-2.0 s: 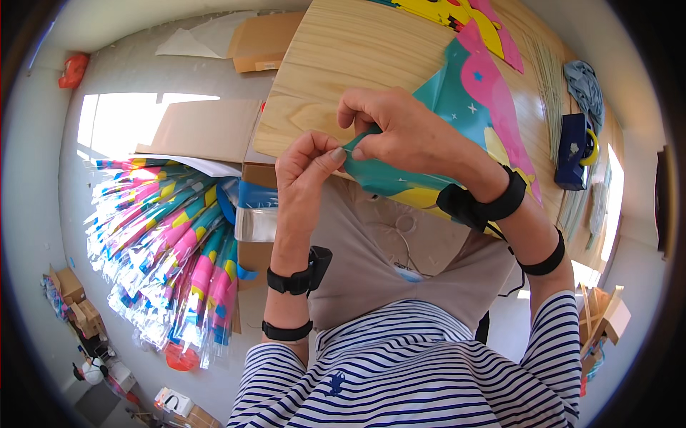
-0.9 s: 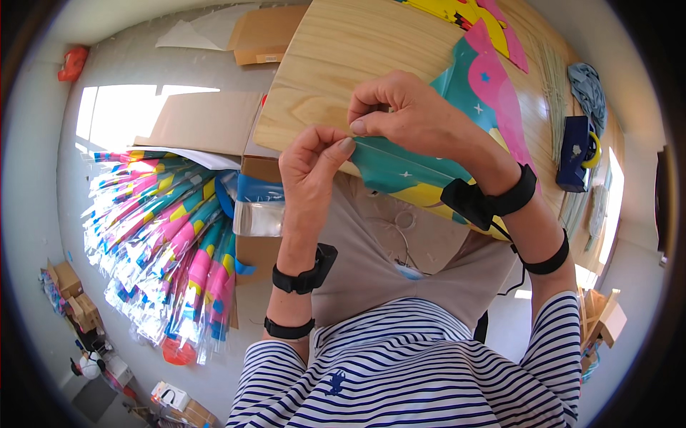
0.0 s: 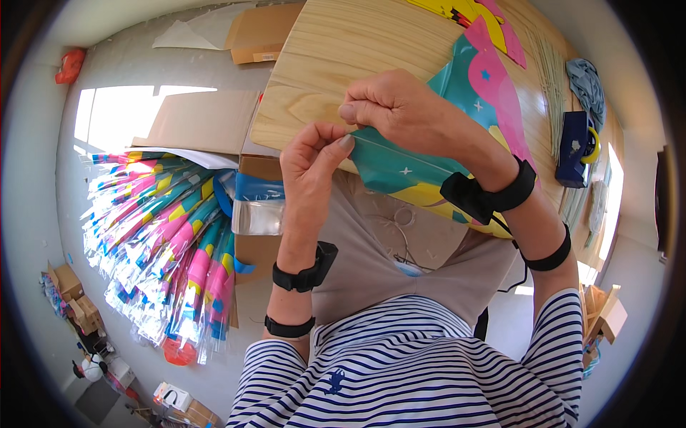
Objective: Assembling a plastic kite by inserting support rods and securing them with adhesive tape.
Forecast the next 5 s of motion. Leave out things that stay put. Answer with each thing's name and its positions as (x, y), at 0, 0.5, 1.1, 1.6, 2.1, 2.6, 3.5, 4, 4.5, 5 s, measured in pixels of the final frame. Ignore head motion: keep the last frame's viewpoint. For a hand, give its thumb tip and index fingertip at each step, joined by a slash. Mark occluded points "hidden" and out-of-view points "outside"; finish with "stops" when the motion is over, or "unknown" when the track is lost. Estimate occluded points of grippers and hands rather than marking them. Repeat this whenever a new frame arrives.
teal and pink Pikachu kite sheet: (450, 164) (463, 163) (486, 171) (564, 290) (610, 308) (610, 312) (434, 208) (446, 206) stops
left hand: (347, 139)/(350, 133) (346, 121)/(347, 122) (346, 112)/(355, 101) (451, 191)/(460, 124) (516, 175)/(521, 92) (569, 148)/(583, 136) (381, 102)/(393, 72) (434, 186)/(464, 149) (432, 185)/(463, 147) unknown
right hand: (358, 119)/(372, 121) (383, 213)/(377, 199) (406, 236)/(426, 238) (603, 296)/(608, 308) unknown

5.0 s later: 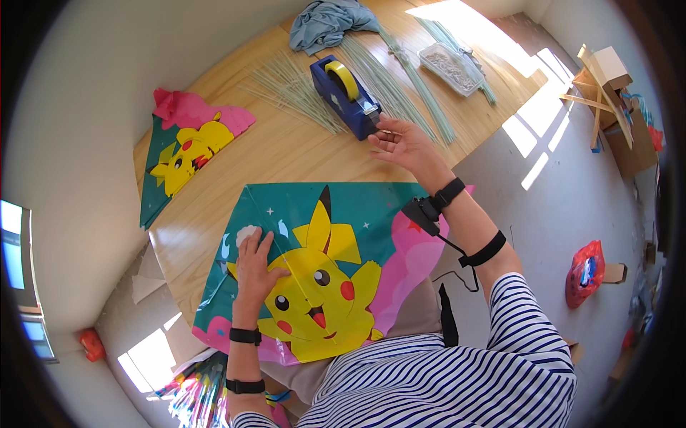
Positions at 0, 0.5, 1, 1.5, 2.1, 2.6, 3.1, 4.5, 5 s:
teal and pink Pikachu kite sheet: (312, 272) (312, 272) (312, 272) (302, 275) (302, 271) (270, 276) (248, 308) (244, 315) (245, 315)
piece of clear adhesive tape: hidden (372, 110) (372, 114) hidden hidden hidden (224, 229) (211, 245) (213, 243)
right hand: (384, 118)/(383, 125) (379, 117)/(377, 117) (376, 116)/(376, 118) (344, 164)/(347, 161) (320, 191)/(319, 186) (250, 194)/(251, 191) (236, 225)/(235, 217) (224, 241)/(220, 234) (226, 238)/(222, 231)

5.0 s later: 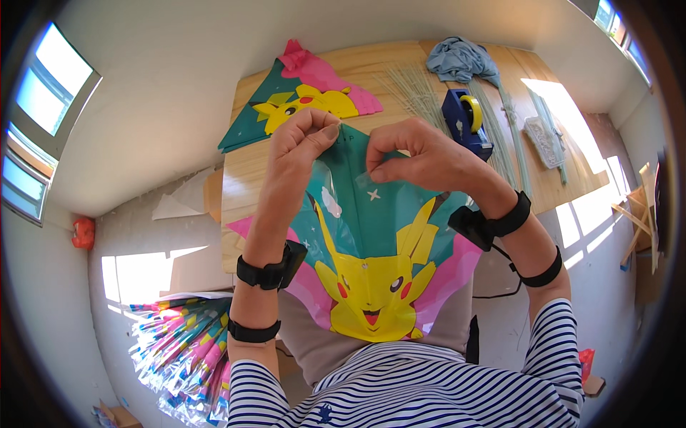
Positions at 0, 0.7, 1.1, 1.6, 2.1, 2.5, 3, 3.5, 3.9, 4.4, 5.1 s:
piece of clear adhesive tape: (362, 178) (354, 118) (357, 130) (358, 122) (360, 121) (358, 124) (358, 125) (358, 126) (351, 122) (342, 117) (349, 128)
left hand: (333, 125)/(336, 133) (344, 136)/(349, 132) (350, 135)/(358, 129) (349, 139)/(356, 128) (348, 129)/(356, 124) (345, 129)/(356, 114) (344, 131)/(354, 116) (353, 133)/(357, 129) (358, 136)/(355, 136) (343, 136)/(341, 134) (343, 139)/(341, 141)
right hand: (379, 179)/(378, 172) (378, 117)/(383, 112) (361, 126)/(363, 118) (378, 110)/(376, 107) (385, 109)/(377, 106) (372, 116)/(371, 109) (369, 116)/(363, 111) (362, 123)/(361, 114) (362, 112)/(374, 103) (340, 92)/(344, 94) (362, 138)/(352, 105)

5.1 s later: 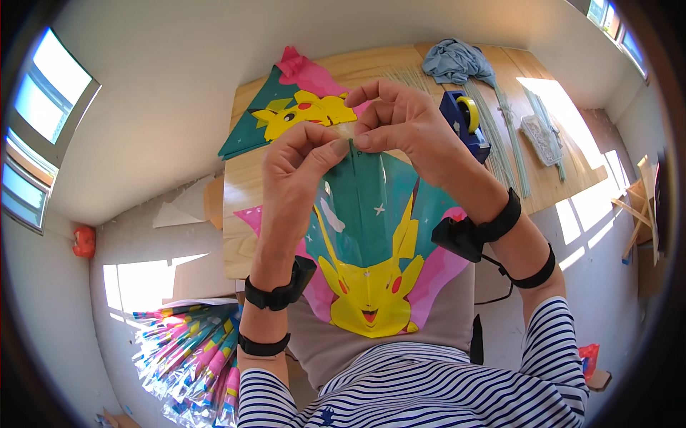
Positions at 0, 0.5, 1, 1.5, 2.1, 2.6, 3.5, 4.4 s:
piece of clear adhesive tape: (346, 132) (347, 135) (348, 141) (345, 135) (350, 144) (350, 147) (352, 146) (345, 153)
left hand: (341, 142)/(339, 144) (332, 138)/(332, 145) (334, 138)/(337, 148) (344, 156)/(341, 148) (351, 161)/(345, 147) (346, 155)/(342, 140) (341, 154)/(338, 146) (333, 147)/(334, 150)
right hand: (359, 141)/(348, 109) (360, 146)/(352, 119) (359, 150)/(356, 136) (357, 128)/(347, 120) (353, 132)/(349, 122) (353, 134)/(349, 127) (364, 151)/(361, 140) (355, 155)/(362, 149)

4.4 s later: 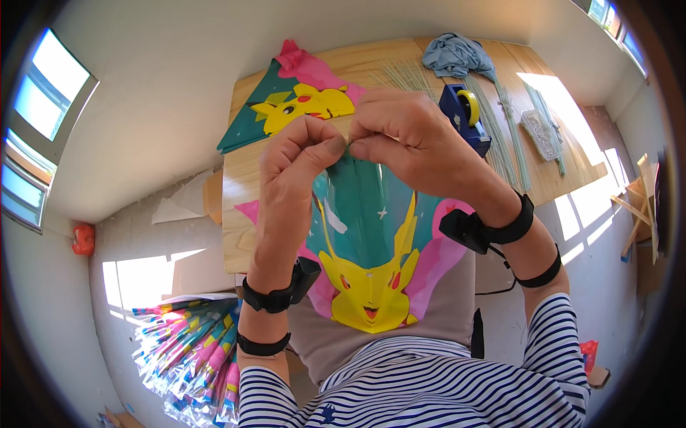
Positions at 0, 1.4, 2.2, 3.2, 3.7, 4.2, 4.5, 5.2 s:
teal and pink Pikachu kite sheet: (369, 253) (388, 140) (300, 205) (291, 214) (279, 222) (291, 214) (291, 215) (300, 226)
left hand: (335, 137)/(336, 140) (367, 292)/(337, 196) (251, 209)/(244, 193) (238, 265)/(229, 247) (214, 269)/(200, 257) (358, 255)/(347, 213) (356, 266)/(350, 224) (339, 231)/(322, 195)
right hand: (358, 146)/(365, 139) (323, 127)/(321, 116) (364, 210)/(361, 184) (420, 207)/(428, 184) (431, 147)/(433, 143) (433, 141)/(433, 140) (439, 141)/(440, 142) (442, 163)/(445, 162)

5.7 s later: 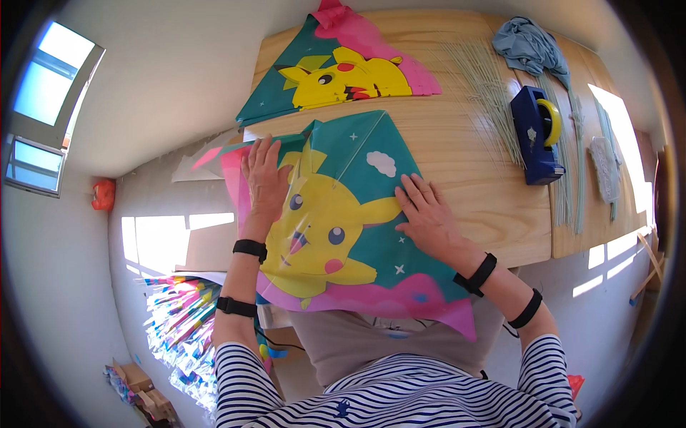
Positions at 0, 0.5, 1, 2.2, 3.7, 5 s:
teal and pink Pikachu kite sheet: (330, 219) (331, 218) (338, 188) (336, 170) (335, 174) (338, 178)
left hand: (289, 166)/(278, 141) (239, 130)/(242, 130) (229, 110)/(227, 109) (374, 255)/(376, 202) (445, 191)/(448, 187) (449, 183)/(451, 180)
right hand: (402, 227)/(402, 190) (413, 236)/(410, 197) (422, 190)/(424, 157) (498, 169)/(498, 170) (506, 255)/(510, 255) (501, 254)/(509, 254)

